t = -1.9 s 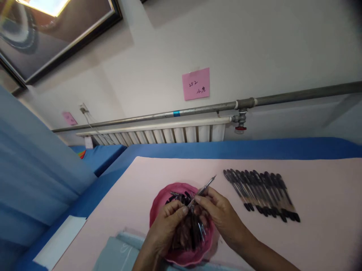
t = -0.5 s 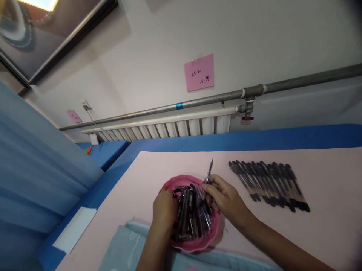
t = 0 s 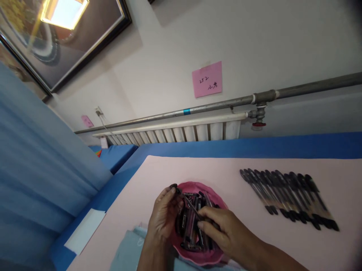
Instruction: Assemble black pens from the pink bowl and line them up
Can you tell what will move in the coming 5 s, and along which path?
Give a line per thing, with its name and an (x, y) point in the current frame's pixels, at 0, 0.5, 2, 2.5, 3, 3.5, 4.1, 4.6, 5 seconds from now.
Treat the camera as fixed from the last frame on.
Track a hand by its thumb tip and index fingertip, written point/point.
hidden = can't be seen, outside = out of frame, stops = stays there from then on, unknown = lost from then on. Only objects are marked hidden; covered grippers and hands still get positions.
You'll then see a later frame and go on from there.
black pen with clear barrel: (193, 210) (192, 211) (209, 191) (208, 191) (203, 197) (198, 206) stops
black rubber pen grip: (179, 193) (179, 193) (205, 178) (203, 179) (198, 186) hidden hidden hidden hidden
left hand: (177, 188)/(176, 189) (176, 189)/(175, 188) (187, 199)/(194, 198) (189, 202)/(194, 201) (186, 192)/(183, 187) (176, 191)/(174, 190) (179, 195)/(178, 191) (182, 192)/(179, 192) (183, 192)/(182, 193)
right hand: (199, 221)/(200, 230) (200, 222)/(202, 233) (209, 196)/(209, 202) (208, 198)/(207, 202) (206, 202)/(202, 206) (203, 210)/(192, 201) (205, 213)/(196, 205) (208, 211)/(202, 212) (204, 210)/(203, 215)

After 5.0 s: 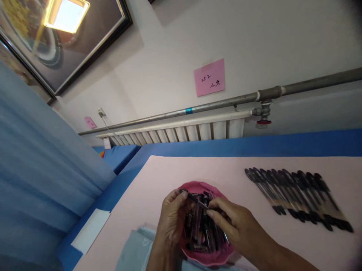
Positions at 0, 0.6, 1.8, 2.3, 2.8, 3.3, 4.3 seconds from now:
black pen with clear barrel: (204, 205) (201, 203) (200, 202) (200, 196) (202, 192) (200, 199) (197, 203)
left hand: (188, 192)/(186, 193) (183, 190)/(181, 192) (184, 190)/(183, 192) (184, 190)/(185, 193) (192, 217)/(192, 214) (177, 190)/(176, 189) (177, 189)/(173, 188)
right hand: (209, 210)/(209, 215) (211, 212)/(206, 208) (210, 207)/(211, 216) (210, 202)/(213, 211) (212, 198)/(212, 205) (209, 203)/(209, 210) (208, 207)/(209, 215)

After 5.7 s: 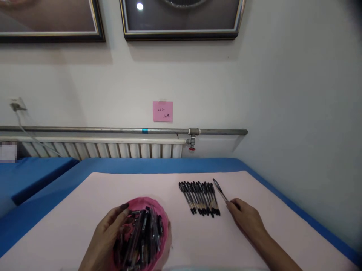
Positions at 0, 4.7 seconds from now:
right hand: (228, 200)/(229, 209) (227, 173)/(228, 172)

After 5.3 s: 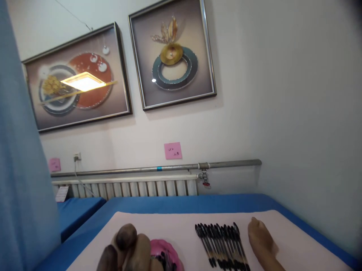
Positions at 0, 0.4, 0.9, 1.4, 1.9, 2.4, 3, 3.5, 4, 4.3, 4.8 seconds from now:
black pen with clear barrel: hidden hidden hidden hidden hidden (142, 260) (144, 259) (143, 257) (143, 256) (140, 252) (149, 245)
right hand: (255, 216)/(248, 219) (203, 191)/(201, 189) (166, 227)/(166, 227) (167, 246)/(168, 256) (165, 245)/(165, 253) outside outside outside outside (155, 267)/outside (163, 214)/(164, 213)

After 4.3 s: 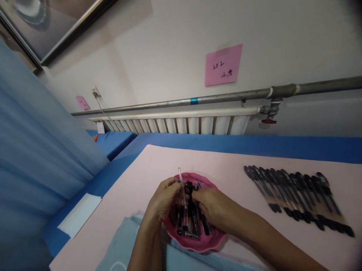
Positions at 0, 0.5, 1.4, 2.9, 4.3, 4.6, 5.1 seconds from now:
black pen with clear barrel: (183, 188) (194, 185) (199, 185) (200, 174) (180, 189) stops
left hand: (185, 184)/(182, 186) (194, 190)/(198, 189) (196, 193)/(200, 191) (171, 186)/(175, 185) (163, 170)/(162, 168) (167, 171)/(164, 170) (171, 173)/(168, 172)
right hand: (202, 203)/(198, 209) (216, 157)/(216, 155) (211, 163)/(211, 165) (198, 181)/(197, 181) (189, 203)/(189, 207) stops

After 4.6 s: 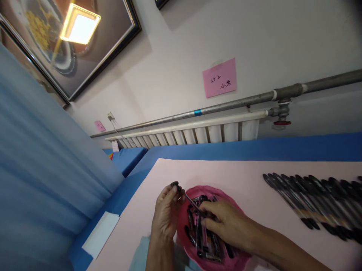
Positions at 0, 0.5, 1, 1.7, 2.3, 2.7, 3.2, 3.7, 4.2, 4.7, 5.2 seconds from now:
black pen with clear barrel: (195, 205) (195, 204) (200, 204) (209, 193) (209, 191) (215, 183) stops
black rubber pen grip: (179, 190) (182, 190) (191, 192) (200, 180) (201, 178) (220, 167) (221, 168) (219, 167) stops
left hand: (178, 187)/(176, 185) (182, 188)/(179, 187) (193, 192)/(193, 194) (200, 242)/(208, 245) (206, 242)/(211, 239) (207, 208)/(204, 205) (208, 206)/(206, 203) (209, 205)/(205, 202) stops
right hand: (204, 219)/(204, 224) (205, 219)/(205, 224) (204, 214)/(204, 218) (209, 199)/(212, 204) (210, 198)/(213, 202) (209, 185)/(210, 188) (208, 187)/(209, 190) (209, 186)/(209, 187) (209, 187)/(210, 189) (208, 188)/(210, 190) (208, 188)/(212, 192)

